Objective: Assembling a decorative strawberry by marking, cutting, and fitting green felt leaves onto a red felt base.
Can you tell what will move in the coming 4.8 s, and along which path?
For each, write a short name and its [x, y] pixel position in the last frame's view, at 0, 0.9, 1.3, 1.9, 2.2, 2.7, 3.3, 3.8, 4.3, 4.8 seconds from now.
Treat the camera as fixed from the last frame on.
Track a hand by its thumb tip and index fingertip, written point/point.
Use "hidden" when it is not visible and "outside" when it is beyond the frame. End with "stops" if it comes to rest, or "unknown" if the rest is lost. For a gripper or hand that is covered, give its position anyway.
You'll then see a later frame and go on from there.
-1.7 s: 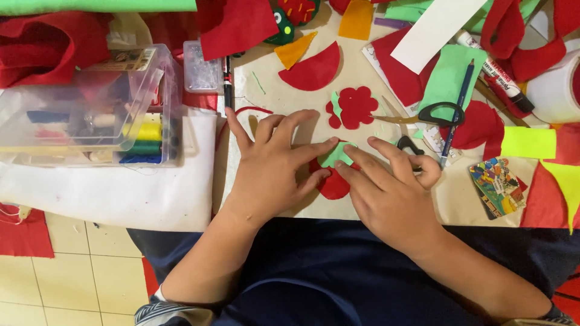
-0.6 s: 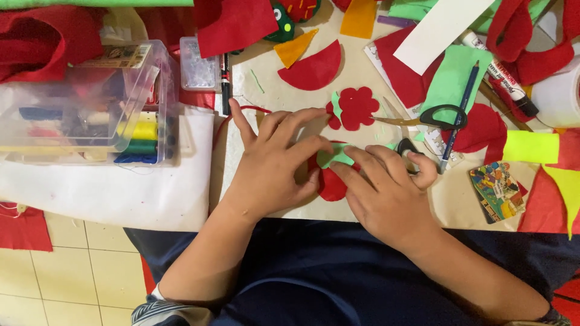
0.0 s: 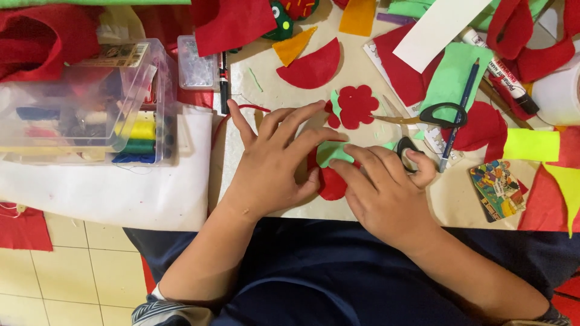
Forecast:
left hand: [317, 163]/[337, 139] [318, 166]/[321, 155] [317, 167]/[322, 157] [317, 169]/[323, 158] [316, 170]/[319, 160] [316, 170]/[318, 160] [320, 168]/[326, 167] [320, 170]/[329, 159] [327, 155]/[332, 150] [324, 163]/[326, 146]
right hand: [352, 171]/[336, 163] [352, 174]/[337, 164] [354, 172]/[337, 165] [354, 174]/[337, 165] [354, 175]/[337, 164] [354, 174]/[333, 162] [352, 172]/[346, 166] [350, 172]/[336, 170] [349, 174]/[335, 170] [346, 164]/[354, 151]

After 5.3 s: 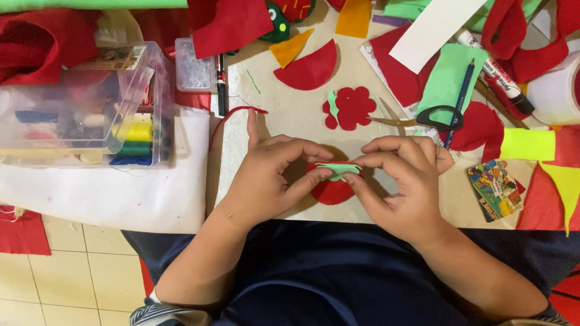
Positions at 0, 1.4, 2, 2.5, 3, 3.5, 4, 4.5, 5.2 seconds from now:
red felt strawberry base: [332, 186] [332, 184] [335, 195] [331, 192] [306, 182] [306, 194] [310, 214] [309, 216] [309, 218]
scalloped green felt leaf: [338, 169] [361, 183] [393, 206] [362, 217] [357, 201] [356, 221] [363, 237] [356, 245] [357, 241]
black-handled scissors: [407, 125] [407, 125] [407, 125] [407, 125] [407, 125] [403, 132] [422, 243] [395, 235] [393, 232]
left hand: [329, 175]/[329, 159] [336, 187]/[334, 135] [345, 206]/[336, 166] [340, 200]/[336, 187] [327, 183]/[306, 158] [319, 198]/[305, 181] [329, 220]/[304, 196] [321, 222]/[293, 206] [325, 223]/[296, 206]
right hand: [346, 171]/[355, 163] [354, 181]/[361, 164] [392, 206]/[380, 192] [358, 232]/[351, 231] [417, 149]/[444, 118] [424, 154]/[432, 132] [417, 253]/[432, 206] [395, 239]/[430, 227] [397, 229]/[427, 229]

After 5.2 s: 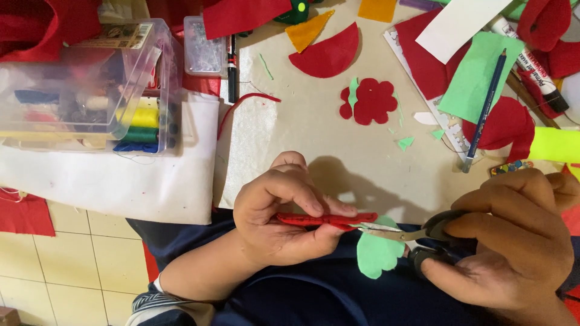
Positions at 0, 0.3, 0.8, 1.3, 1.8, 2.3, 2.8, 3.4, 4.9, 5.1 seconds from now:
red felt strawberry base: [326, 220] [324, 220] [320, 219] [322, 221] [323, 220] [330, 206] [370, 205] [336, 205] [344, 215] [343, 214]
scalloped green felt leaf: [379, 248] [380, 250] [379, 252] [383, 255] [383, 251] [380, 218] [398, 180] [410, 218] [413, 231] [412, 230]
black-handled scissors: [414, 236] [411, 233] [404, 231] [406, 231] [407, 231] [501, 225] [485, 219] [460, 212] [433, 220] [433, 219]
left hand: [343, 226]/[313, 207] [346, 224]/[316, 206] [348, 225]/[322, 201] [350, 227]/[324, 203] [353, 225]/[330, 203] [341, 197]/[326, 169] [353, 189]/[340, 183] [359, 210]/[333, 177] [362, 215]/[337, 197] [363, 217]/[337, 199]
right hand: [416, 232]/[449, 234] [414, 243]/[448, 231] [412, 240]/[445, 229] [413, 246]/[450, 233] [415, 237]/[446, 230] [442, 270]/[469, 187] [391, 217]/[448, 176] [468, 197]/[500, 229] [438, 214]/[477, 221] [435, 218]/[475, 222]

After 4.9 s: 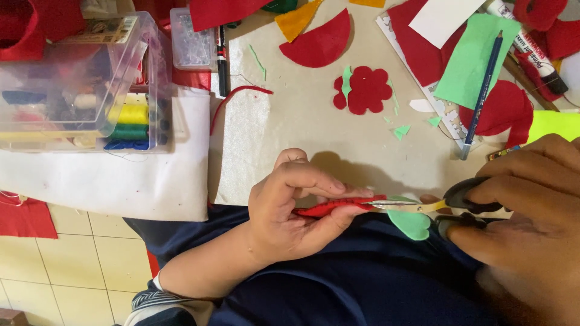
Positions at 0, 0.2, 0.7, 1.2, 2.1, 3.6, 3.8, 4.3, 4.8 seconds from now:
red felt strawberry base: [338, 206] [338, 205] [339, 210] [338, 209] [339, 206] [357, 201] [359, 203] [357, 209] [367, 211]
scalloped green felt leaf: [409, 220] [408, 219] [411, 223] [408, 220] [407, 217] [332, 202] [335, 202] [341, 201] [327, 229]
black-handled scissors: [429, 207] [428, 207] [431, 213] [428, 212] [464, 218] [422, 214] [424, 212] [425, 213] [429, 232]
left hand: [358, 205]/[331, 187] [359, 207]/[331, 189] [358, 209]/[328, 196] [358, 210]/[328, 196] [357, 207]/[328, 192] [358, 200]/[357, 184] [358, 202]/[358, 184] [360, 205]/[361, 185] [351, 223]/[353, 210]
right hand: [436, 202]/[475, 208] [433, 207]/[473, 210] [432, 208]/[470, 218] [431, 206]/[469, 217] [458, 222]/[490, 210] [405, 226]/[473, 231] [407, 225]/[472, 225] [409, 223]/[471, 229] [414, 229]/[477, 224]

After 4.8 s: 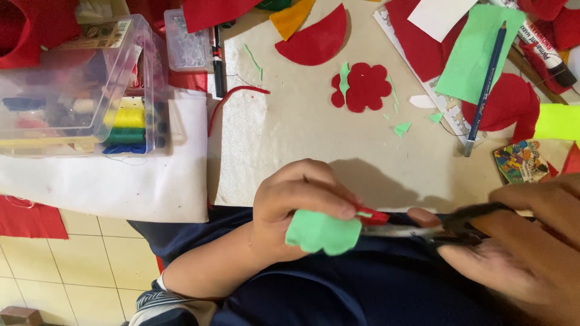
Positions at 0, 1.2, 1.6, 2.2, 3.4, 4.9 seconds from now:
red felt strawberry base: [364, 213] [343, 219] [344, 220] [362, 222] [382, 234] [340, 200]
scalloped green felt leaf: [324, 232] [335, 261] [335, 261] [340, 268] [338, 234] [353, 177]
black-handled scissors: [430, 232] [438, 236] [438, 236] [434, 239] [428, 231] [404, 200]
left hand: [348, 225]/[350, 211] [350, 237]/[356, 239] [348, 240]/[357, 239] [354, 242]/[358, 236] [346, 227]/[352, 216] [358, 200]/[324, 162]
right hand: [415, 229]/[481, 223] [446, 227]/[503, 228] [478, 240]/[454, 205] [428, 227]/[467, 212] [424, 227]/[484, 229] [371, 215]/[446, 203]

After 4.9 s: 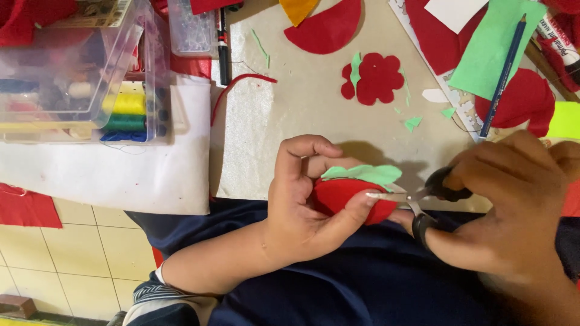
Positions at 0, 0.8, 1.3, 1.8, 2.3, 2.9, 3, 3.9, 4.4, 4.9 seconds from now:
red felt strawberry base: [350, 197] [345, 197] [345, 195] [346, 193] [349, 195] [350, 194] [351, 194] [351, 235] [351, 241] [352, 241]
scalloped green felt leaf: [364, 174] [352, 175] [352, 174] [356, 171] [360, 172] [359, 165] [360, 164] [375, 178] [384, 188] [384, 191]
black-handled scissors: [413, 198] [428, 208] [428, 206] [423, 203] [425, 199] [424, 196] [425, 195] [436, 211] [435, 215] [435, 217]
left hand: [369, 198]/[335, 157] [362, 194]/[320, 165] [362, 193]/[319, 164] [363, 189]/[323, 162] [367, 192]/[325, 164] [367, 186]/[330, 156] [367, 187]/[329, 155] [365, 219]/[375, 181] [369, 227]/[381, 181] [368, 231]/[376, 183]
right hand: [379, 213]/[457, 202] [402, 214]/[474, 225] [408, 215]/[479, 221] [401, 208]/[474, 223] [401, 209]/[479, 223] [407, 203]/[478, 220] [407, 201]/[481, 225] [415, 183]/[463, 214] [406, 198]/[455, 243] [422, 203]/[464, 215]

